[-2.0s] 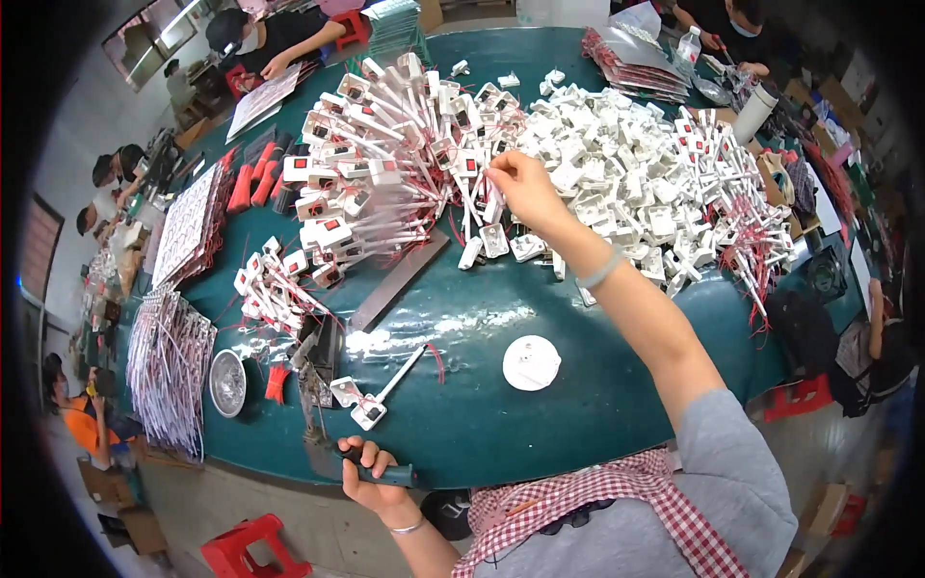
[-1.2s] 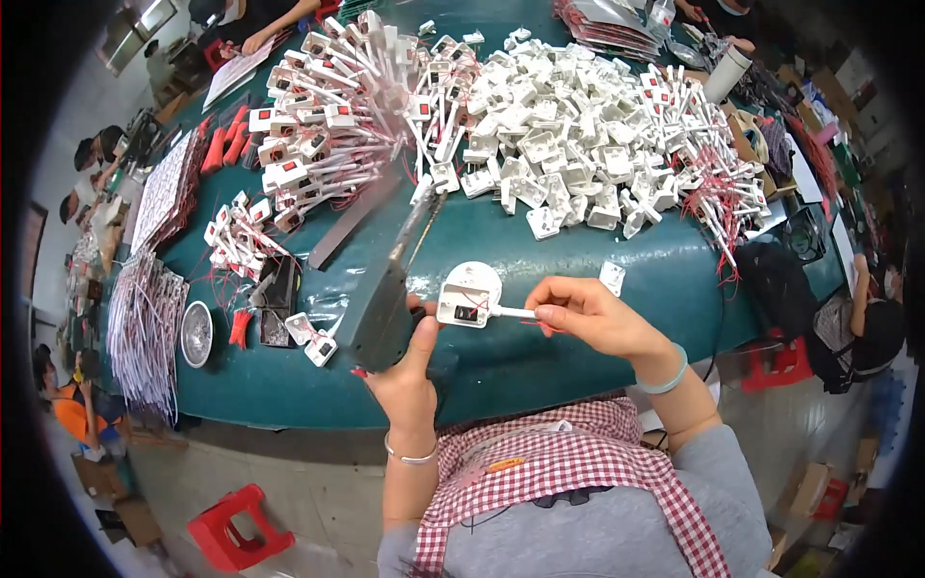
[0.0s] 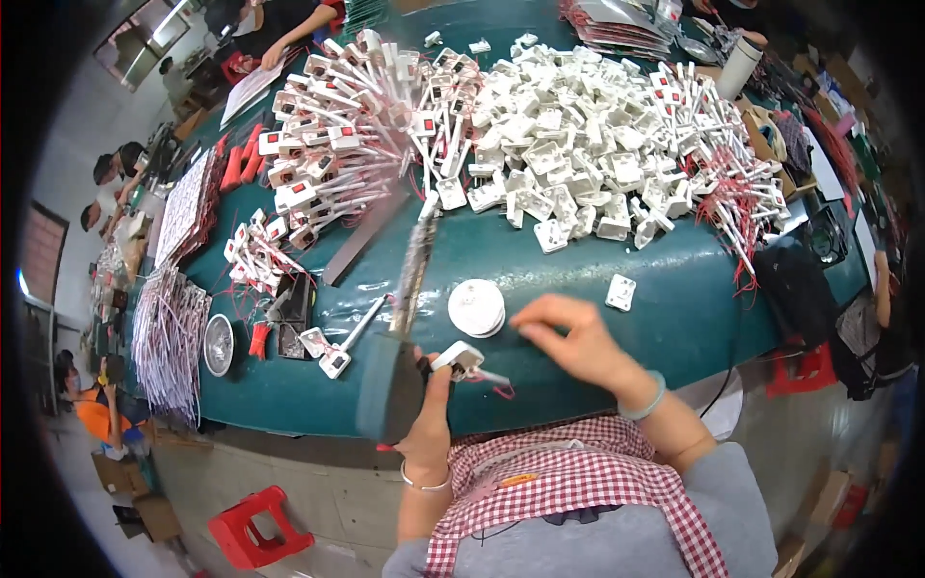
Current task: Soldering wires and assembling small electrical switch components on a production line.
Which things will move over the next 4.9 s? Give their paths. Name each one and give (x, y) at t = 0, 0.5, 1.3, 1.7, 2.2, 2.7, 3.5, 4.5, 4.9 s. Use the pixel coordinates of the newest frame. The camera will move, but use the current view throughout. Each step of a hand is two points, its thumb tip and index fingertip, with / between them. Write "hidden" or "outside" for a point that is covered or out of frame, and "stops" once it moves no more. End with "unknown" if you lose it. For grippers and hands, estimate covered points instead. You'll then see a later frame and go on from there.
dark green soldering gun: (393, 361) (360, 377) (372, 374) (394, 364) (417, 344) (426, 342) (379, 432) (420, 478) (425, 476)
white switch housing with stem: (458, 361) (423, 368) (430, 365) (451, 359) (470, 354) (479, 355) (470, 354) (477, 350) (477, 351)
short red wire: hidden hidden hidden (476, 206) (497, 332) (498, 372) (487, 372) stops
left hand: (442, 370)/(408, 351) (407, 378)/(370, 364) (415, 377)/(380, 358) (437, 370)/(403, 348) (462, 360)/(440, 343) (473, 370)/(442, 339) (419, 438)/(389, 418) (444, 490)/(424, 481) (447, 489)/(428, 480)
right hand: (526, 328)/(518, 318) (495, 201)/(496, 190) (480, 181)/(483, 178) (498, 219)/(502, 219) (526, 329)/(510, 322) (520, 367)/(521, 362) (509, 378)/(519, 376) stops

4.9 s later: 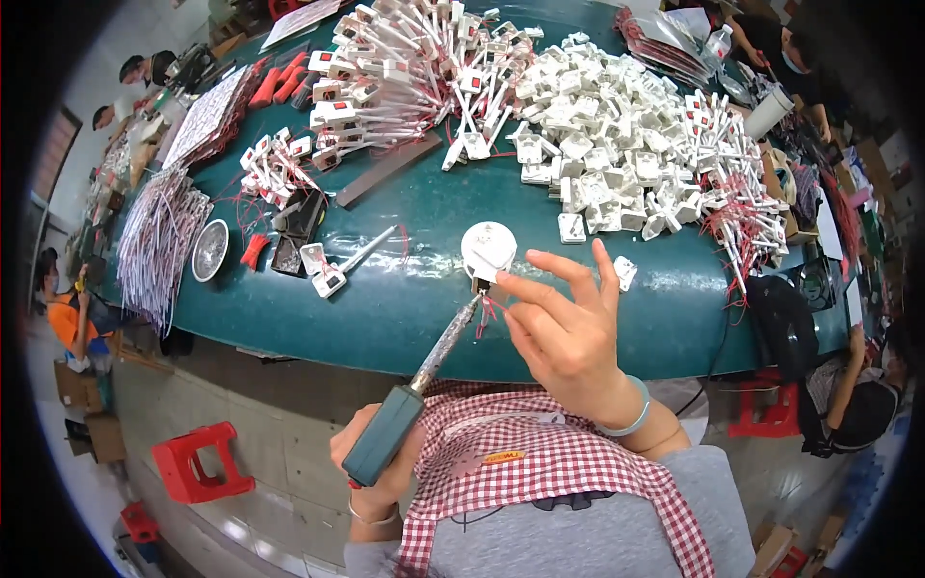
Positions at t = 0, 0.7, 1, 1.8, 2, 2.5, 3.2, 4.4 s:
dark green soldering gun: (400, 409) (392, 418) (366, 397) (436, 251) (428, 252) (390, 262) (396, 263) (444, 277)
white switch housing with stem: (486, 282) (483, 282) (482, 282) (477, 276) (473, 278) (451, 281) (473, 302) (512, 307)
short red wire: (496, 302) (493, 303) (492, 303) (487, 298) (484, 299) (479, 284) (480, 284) (506, 281)
left hand: (421, 428)/(403, 415) (413, 435)/(392, 423) (401, 417)/(378, 397) (463, 281)/(446, 254) (458, 283)/(439, 257) (433, 281)/(411, 270) (444, 288)/(420, 273) (487, 296)/(464, 282)

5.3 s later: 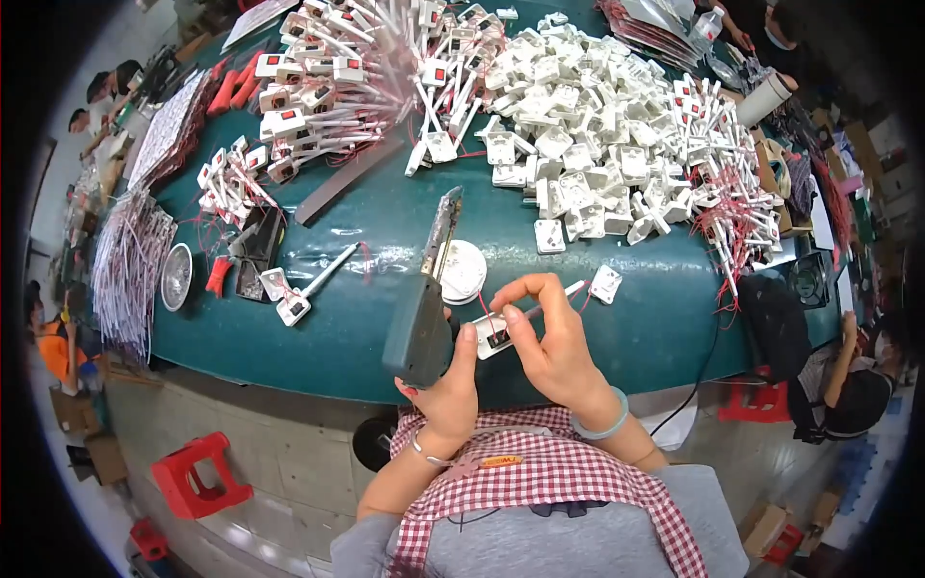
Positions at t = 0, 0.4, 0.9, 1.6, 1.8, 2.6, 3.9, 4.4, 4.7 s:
dark green soldering gun: (422, 309) (428, 308) (395, 270) (419, 251) (415, 253) (404, 373) (412, 374) (397, 384) (406, 376)
white switch housing with stem: (493, 335) (491, 337) (500, 305) (487, 302) (485, 305) (480, 306) (476, 306) (475, 304) hidden
left hand: (467, 329)/(443, 310) (473, 328)/(449, 309) (437, 293)/(415, 277) (448, 278)/(431, 266) (444, 280)/(427, 270) (430, 397)/(413, 388) (430, 397)/(415, 392) (422, 405)/(405, 398) (427, 397)/(407, 388)
right hand: (505, 315)/(510, 299) (495, 317)/(497, 307) (495, 275)/(503, 273) (479, 272)/(486, 267) stops

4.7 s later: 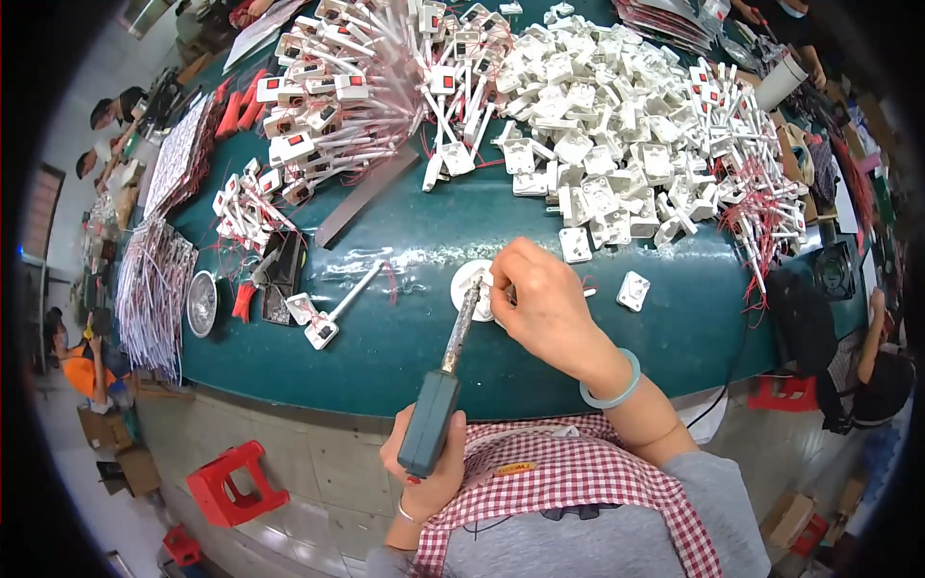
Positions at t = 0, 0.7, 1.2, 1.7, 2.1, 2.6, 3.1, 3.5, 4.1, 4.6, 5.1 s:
dark green soldering gun: (437, 396) (425, 405) (425, 395) (447, 271) (444, 267) (448, 261) (457, 261) (451, 260) (459, 261) (456, 262) (446, 263)
white switch housing with stem: hidden hidden hidden (492, 310) (515, 323) (516, 326) (503, 319) stops
left hand: (458, 416)/(438, 407) (452, 421)/(435, 417) (454, 414)/(436, 409) (472, 297)/(447, 286) (465, 292)/(442, 282) (463, 291)/(442, 274) (466, 290)/(446, 271) (465, 288)/(444, 269) (467, 292)/(447, 269) (465, 291)/(445, 268) (463, 291)/(439, 274)
right hand: (501, 288)/(504, 283) (499, 288)/(506, 284) (500, 287)/(506, 285) (502, 287)/(509, 282) (528, 297)/(534, 282) (520, 302)/(519, 295) (502, 289)/(500, 285) (499, 299)/(500, 295) (499, 287)/(502, 279) stops

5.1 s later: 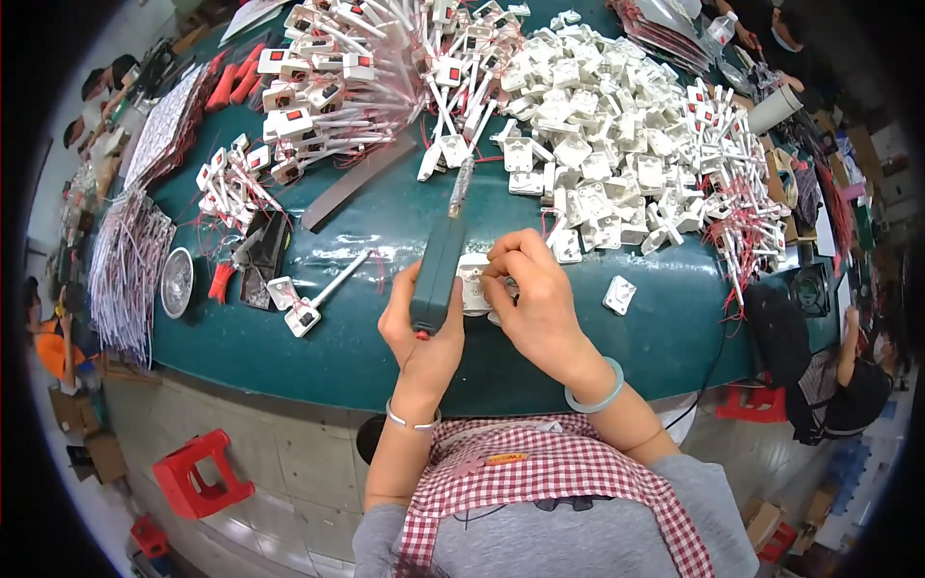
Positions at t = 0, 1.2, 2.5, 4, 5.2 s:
dark green soldering gun: (442, 253) (408, 276) (417, 382) (415, 382) (374, 393)
left hand: (456, 283)/(434, 264) (445, 303)/(425, 287) (439, 403)/(420, 396) (436, 403)/(420, 399) (406, 411)/(376, 391)

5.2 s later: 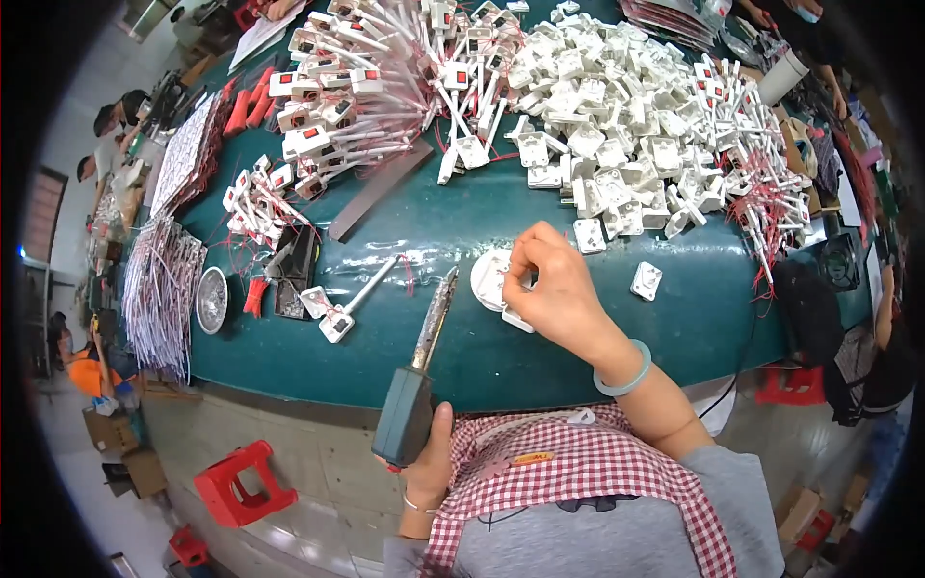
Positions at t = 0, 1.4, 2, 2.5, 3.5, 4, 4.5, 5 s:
dark green soldering gun: (409, 393) (300, 432) (314, 387) (356, 330) (364, 346) (364, 349) (368, 357) (370, 355)
white switch housing with stem: (519, 318) (422, 322) (313, 316) stops
white square cover plate: (493, 279) (408, 267) (323, 289) stops
left hand: (441, 409)/(411, 391) (334, 428)/(306, 422) (351, 398)/(332, 382) (383, 355)/(379, 335) (386, 374)/(387, 352) (384, 380)/(388, 356) stops
right hand: (515, 275)/(521, 274) (457, 316)/(444, 303) (442, 373)/(442, 370) (446, 410)/(455, 408) (448, 413)/(462, 413) stops

